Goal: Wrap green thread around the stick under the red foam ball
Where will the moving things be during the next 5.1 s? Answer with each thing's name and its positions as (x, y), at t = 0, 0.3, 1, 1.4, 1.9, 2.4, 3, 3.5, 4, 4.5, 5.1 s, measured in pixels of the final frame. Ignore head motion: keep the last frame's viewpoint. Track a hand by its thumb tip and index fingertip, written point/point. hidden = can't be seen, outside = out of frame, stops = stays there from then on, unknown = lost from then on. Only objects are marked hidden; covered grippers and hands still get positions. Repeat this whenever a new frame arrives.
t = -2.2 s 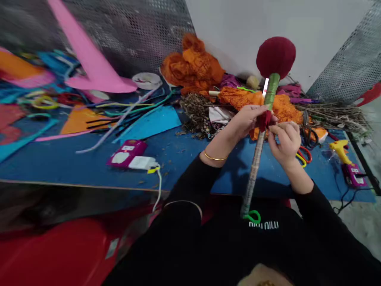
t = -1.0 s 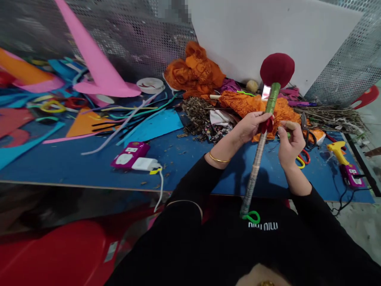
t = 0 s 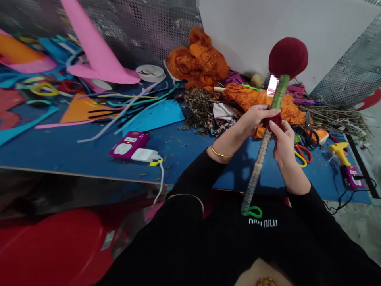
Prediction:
stick with red foam ball and green wrapping: (269, 129) (269, 132) (267, 131) (267, 130) (267, 131) (266, 136) (268, 133) (267, 133) (269, 133) (265, 135) (262, 125)
left hand: (285, 110)/(277, 114) (285, 113)/(277, 118) (278, 108)/(275, 115) (277, 107)/(277, 115) (277, 109)/(278, 117) (278, 121)/(279, 119) (279, 125)/(278, 120) (282, 123)/(278, 117) (276, 126)/(281, 120) (281, 117)/(279, 121) (277, 108)/(276, 106)
right hand: (269, 121)/(274, 126) (267, 127)/(274, 127) (277, 125)/(280, 121) (273, 126)/(276, 122) (272, 132)/(268, 128) (272, 141)/(269, 132) (276, 134)/(280, 132) (274, 125)/(276, 121) (277, 129)/(273, 127) (270, 135)/(264, 128) (292, 129)/(289, 125)

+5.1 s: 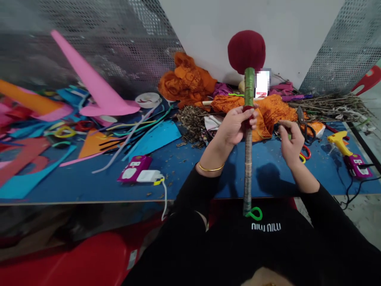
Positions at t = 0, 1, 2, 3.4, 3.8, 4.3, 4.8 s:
stick with red foam ball and green wrapping: (248, 129) (255, 122) (235, 140) (242, 140) (242, 142) stops
left hand: (260, 109)/(258, 108) (269, 123)/(271, 116) (246, 134)/(247, 129) (252, 139)/(255, 134) (253, 141)/(256, 137) (255, 143)/(255, 141) (257, 144)/(257, 139)
right hand: (281, 127)/(278, 123) (272, 117)/(266, 127) (252, 134)/(253, 146) (263, 127)/(259, 132) (264, 124)/(258, 132) (262, 124)/(257, 130) (261, 122)/(258, 130)

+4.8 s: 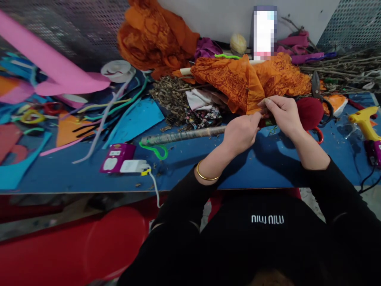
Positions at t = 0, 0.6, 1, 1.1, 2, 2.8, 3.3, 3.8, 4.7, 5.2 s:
stick with red foam ball and green wrapping: (238, 127) (230, 122) (225, 120) (224, 119) (216, 119) (216, 118) (214, 116) (213, 117) (222, 112) (219, 113)
left hand: (257, 127)/(257, 120) (248, 120)/(254, 113) (245, 115)/(248, 107) (245, 116)/(249, 107) (241, 113)/(244, 104) (241, 112)/(244, 105) (236, 108)/(239, 101) (235, 107)/(237, 99) (236, 107)/(239, 96) (238, 113)/(243, 104)
right hand: (261, 98)/(258, 108) (270, 91)/(269, 101) (292, 82)/(302, 66) (295, 83)/(303, 63) (316, 74)/(329, 37) (311, 72)/(311, 73) (318, 77)/(338, 50) (331, 72)/(362, 42) (264, 107)/(269, 97) (331, 69)/(327, 78)

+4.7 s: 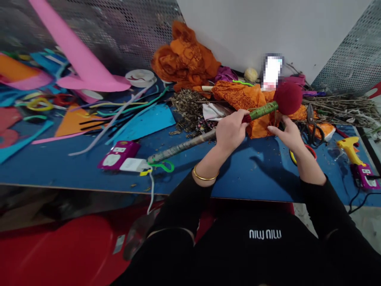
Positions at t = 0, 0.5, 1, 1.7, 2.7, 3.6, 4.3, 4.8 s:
stick with red foam ball and green wrapping: (232, 126) (230, 126) (248, 126) (242, 126) (244, 131) (240, 136) (233, 131) (227, 125)
left hand: (245, 123)/(248, 115) (246, 129)/(251, 122) (250, 131)/(258, 122) (249, 127)/(255, 119) (255, 131)/(258, 125) (258, 138)/(259, 133) (253, 131)/(258, 126) (246, 127)/(251, 120)
right hand: (268, 126)/(273, 119) (321, 106)/(318, 111) unknown

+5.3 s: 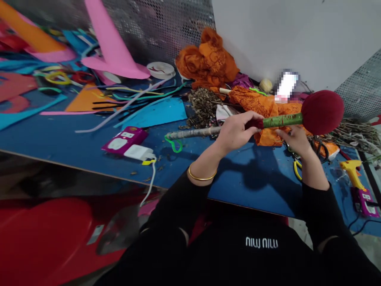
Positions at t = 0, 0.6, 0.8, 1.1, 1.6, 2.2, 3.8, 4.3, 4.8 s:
stick with red foam ball and green wrapping: (253, 125) (249, 127) (254, 129) (255, 131) (244, 135) (243, 141) (258, 125) (251, 123) (249, 129)
small ball of green thread: (298, 148) (298, 148) (298, 148) (298, 148) (298, 148) (298, 148) (298, 148) (298, 148) (262, 161)
left hand: (257, 128)/(263, 120) (256, 128)/(264, 122) (260, 132)/(267, 124) (261, 132)/(267, 126) (260, 136)/(264, 133) (265, 145)/(265, 144) (259, 130)/(265, 121) (257, 126)/(262, 117) (259, 129)/(264, 122)
right hand: (270, 131)/(274, 130) (270, 138)/(264, 147) (279, 127)/(277, 142) (277, 128)/(275, 145) (281, 124)/(274, 133) (275, 119)/(272, 126) (301, 115)/(302, 110) (264, 131)/(263, 139) (277, 131)/(271, 141)

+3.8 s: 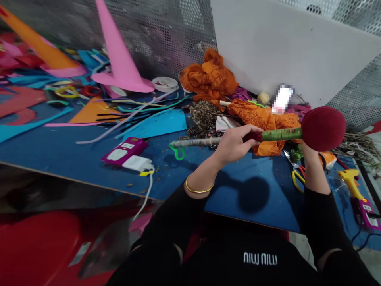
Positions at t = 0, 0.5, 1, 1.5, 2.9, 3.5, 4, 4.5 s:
stick with red foam ball and green wrapping: (256, 137) (249, 134) (247, 140) (255, 139) (247, 149) (244, 150) (245, 150) (240, 143)
small ball of green thread: (289, 158) (289, 158) (259, 172) (265, 171) (265, 171) (265, 171) (265, 171) (272, 173)
left hand: (256, 141)/(262, 132) (255, 137)/(260, 128) (257, 139)/(262, 133) (261, 142)/(263, 132) (260, 150)/(263, 145) (258, 151)/(261, 146) (260, 153)/(267, 142) (256, 144)/(261, 138)
right hand: (298, 126)/(298, 121) (261, 142)/(261, 150) (274, 142)/(268, 152) (275, 139)/(274, 154) (279, 133)/(274, 140) (272, 134)/(271, 142) (273, 133)/(271, 140) (281, 132)/(281, 138)

